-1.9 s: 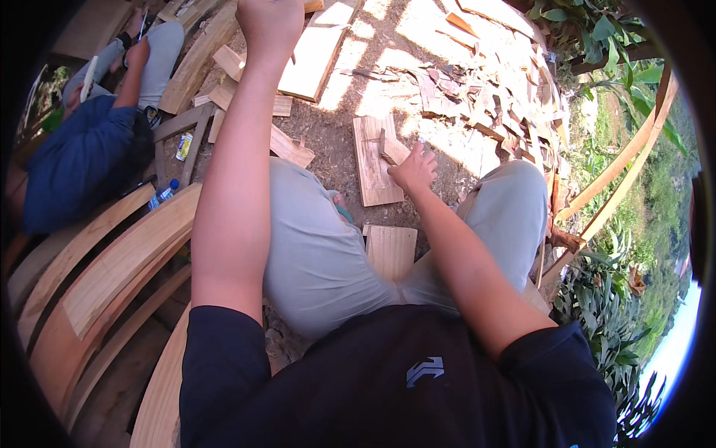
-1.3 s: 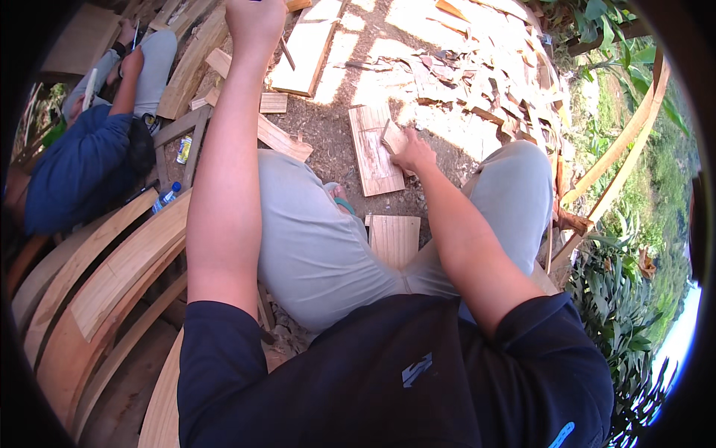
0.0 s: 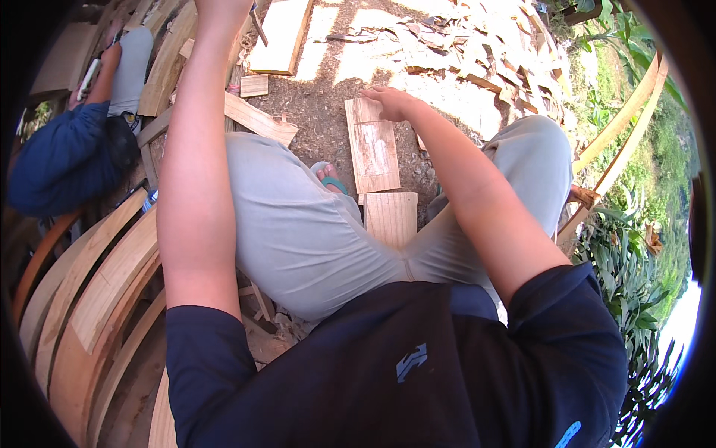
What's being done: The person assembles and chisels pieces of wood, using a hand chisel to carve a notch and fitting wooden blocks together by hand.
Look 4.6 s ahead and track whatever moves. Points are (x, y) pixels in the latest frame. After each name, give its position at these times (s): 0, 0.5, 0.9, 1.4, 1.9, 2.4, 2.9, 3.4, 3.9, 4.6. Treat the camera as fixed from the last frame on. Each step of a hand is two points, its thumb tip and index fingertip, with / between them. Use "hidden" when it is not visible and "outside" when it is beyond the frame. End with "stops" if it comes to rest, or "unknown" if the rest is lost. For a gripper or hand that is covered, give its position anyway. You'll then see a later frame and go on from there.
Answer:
blue-handled chisel: (256, 22) (255, 23) (230, 16) (166, 36) (192, 28) (168, 17) outside outside (353, 13) (334, 18)
thin wood offcut: (421, 142) (420, 117) (417, 110) (426, 132) stops
long curved wooden piece: (255, 119) (255, 119) (255, 119) (230, 109) (238, 103) (295, 60) (472, 76) (407, 111) (414, 97) (385, 70)
left hand: outside outside outside outside outside outside outside outside (388, 50)/(381, 13) (370, 43)/(359, 10)
right hand: (380, 112)/(368, 90) (415, 137)/(436, 130) (416, 115)/(426, 108) (275, 146)/(284, 116) (286, 141)/(293, 106) (341, 33)/(342, 24) (468, 25)/outside (405, 44)/(394, 3) (444, 6)/(443, 3) (362, 137)/(392, 112)

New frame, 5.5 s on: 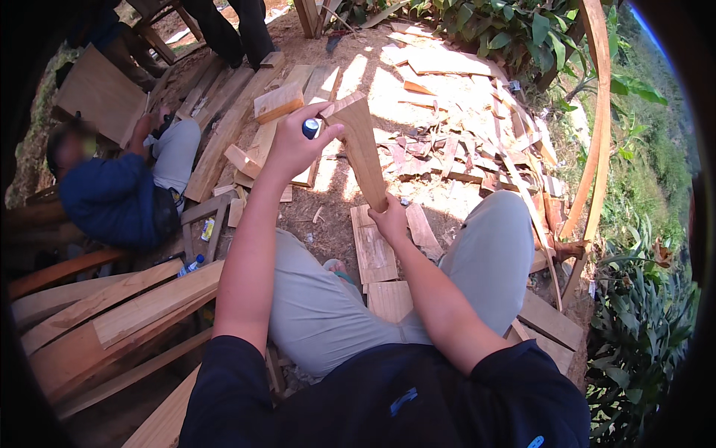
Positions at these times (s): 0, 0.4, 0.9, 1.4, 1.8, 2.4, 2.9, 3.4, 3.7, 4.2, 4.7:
blue-handled chisel: (311, 129) (248, 150) (275, 142) (274, 148) (273, 151) (286, 118) (330, 127) (311, 144) (305, 150) (288, 163) (293, 167)
long curved wooden piece: (362, 151) (339, 107) (384, 110) (445, 200) (453, 213) (432, 201) (438, 211) (426, 204) (432, 188) (557, 230) (529, 331)
left hand: (339, 128)/(326, 107) (242, 88)/(246, 100) (265, 85)/(250, 86) (270, 84)/(270, 87) (267, 79)/(268, 82) (301, 52)/(294, 72) (365, 81)/(354, 98) (326, 93)/(325, 110) (310, 93)/(310, 113) (270, 97)/(274, 116) (290, 107)/(290, 127)
right hand: (370, 212)/(384, 197) (429, 161)/(429, 133) (460, 170)/(459, 142) (495, 189)/(492, 184) (493, 202)/(490, 195) (480, 207)/(474, 201) (475, 217)/(471, 206) (458, 196)/(461, 192) (479, 187)/(477, 176) (603, 282)/(602, 261) (557, 366)/(560, 357)

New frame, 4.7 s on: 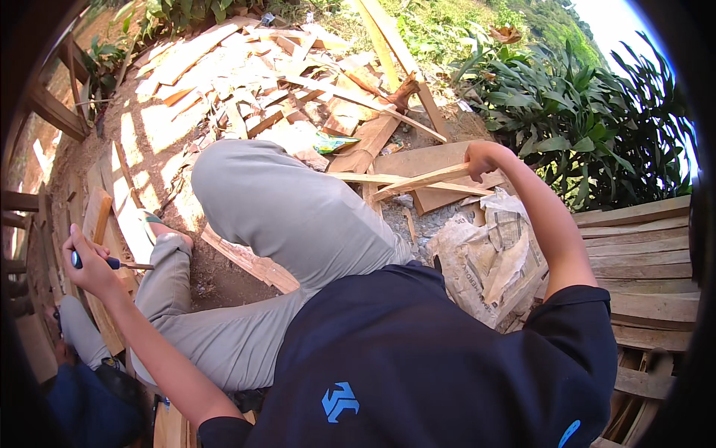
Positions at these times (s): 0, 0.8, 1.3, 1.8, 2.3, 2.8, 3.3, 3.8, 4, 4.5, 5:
blue-handled chisel: (112, 263) (114, 260) (110, 263) (109, 259) (167, 244) (28, 310) (62, 294) (89, 289) (92, 287) (133, 224) (174, 222)
long curved wooden piece: (425, 180) (448, 176) (416, 188) (440, 55) (210, 84) (177, 117) (170, 119) (145, 145) (172, 165) (192, 136) (193, 129)
left hand: (72, 227)/(85, 239) (80, 223)/(89, 233) (74, 228)/(85, 237) (72, 220)/(83, 231) (130, 208)/(142, 216) unknown
right hand: (481, 182)/(476, 174) (471, 230)/(472, 219) (455, 226)/(456, 217) (476, 138)/(473, 116) (283, 82)/(267, 60) (241, 107)/(237, 96) (248, 104)/(229, 82) (200, 87)/(193, 83) (209, 118)/(209, 116) (233, 95)/(230, 90) (210, 114)/(204, 101)

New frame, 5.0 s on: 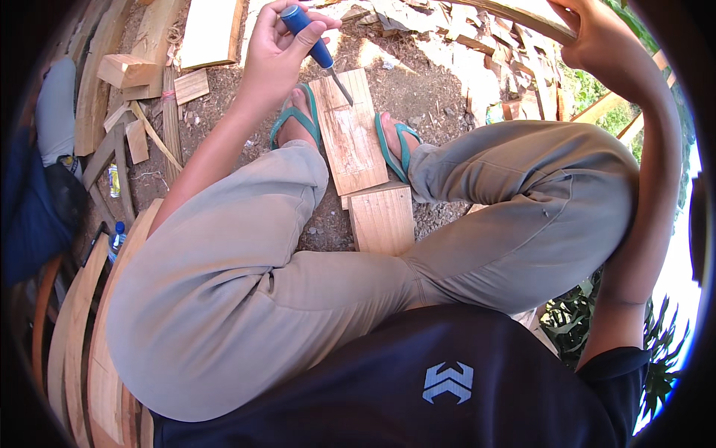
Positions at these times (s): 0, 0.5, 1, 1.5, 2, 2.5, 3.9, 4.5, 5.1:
blue-handled chisel: (319, 52) (317, 61) (312, 59) (313, 67) (312, 64) (312, 57) (321, 51) (326, 52) (328, 51)
long curved wooden piece: (520, 13) (501, 15) (499, 18) (512, 29) (515, 34) (517, 1) (388, 8) outside outside
left hand: (320, 20)/(309, 8) (330, 43)/(326, 29) (311, 42)/(311, 34) (314, 53)/(310, 39) (312, 45)/(309, 30) (313, 41)/(311, 33) (328, 36)/(323, 36) (333, 34)/(326, 46) (335, 32)/(336, 41)
right hand: (574, 56)/(582, 36) (579, 62)/(558, 12) (583, 74)/(565, 23) (582, 77)/(563, 27) (583, 81)/(565, 31) (545, 47)/(533, 6) (492, 43)/(477, 14) (487, 32)/(482, 13) (486, 25)/(495, 26)

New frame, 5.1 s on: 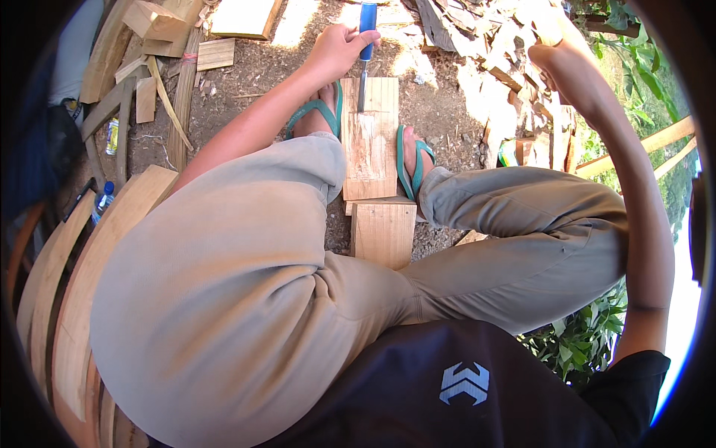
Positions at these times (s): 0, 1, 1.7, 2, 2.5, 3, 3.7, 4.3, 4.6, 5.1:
long curved wooden piece: (545, 22) (551, 23) (531, 28) (529, 22) (505, 14) (433, 24) (459, 10) (514, 3) (513, 92) hidden
left hand: (378, 34)/(376, 43) (380, 37)/(372, 49) (380, 42)/(371, 49) (380, 43)/(372, 48) (379, 45)/(372, 48) (381, 47)/(372, 53) (383, 45)/(374, 48) (342, 42)/(337, 33) (263, 82)/(262, 74) (192, 82)/(188, 81)
right hand: (533, 67)/(539, 70) (537, 66)/(543, 72) (529, 82)/(527, 62) (526, 79)/(530, 79) (527, 69)/(536, 79) (520, 82)/(529, 93) (515, 79)/(527, 86) (578, 84)/(572, 59) (570, 158)/(565, 131) (538, 186)/(544, 165)

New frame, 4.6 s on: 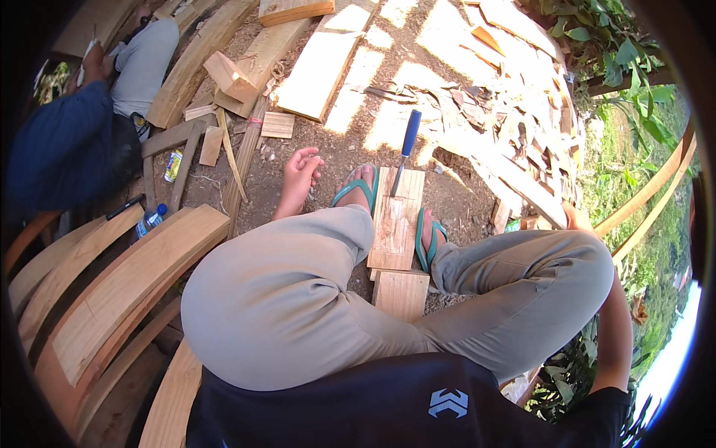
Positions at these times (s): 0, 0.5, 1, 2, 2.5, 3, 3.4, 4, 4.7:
short angled wooden block: (230, 76) (230, 76) (220, 85) (246, 89) (303, 167) (294, 171) stops
left hand: (319, 157)/(319, 150) (261, 142)/(256, 139) (241, 72)/(217, 76) (235, 98)/(233, 96) (282, 161)/(285, 158) (253, 139)/(253, 133) (334, 174)/(337, 170) (327, 184)/(330, 179) (319, 133)/(323, 126)
right hand: (564, 231)/(560, 208) (538, 260)/(544, 241) (574, 244)/(585, 224) (547, 199)/(537, 175) (549, 203)/(538, 182) (484, 75)/(467, 55) (330, 13)/outside (335, 32)/(318, 1) (484, 107)/(459, 67)

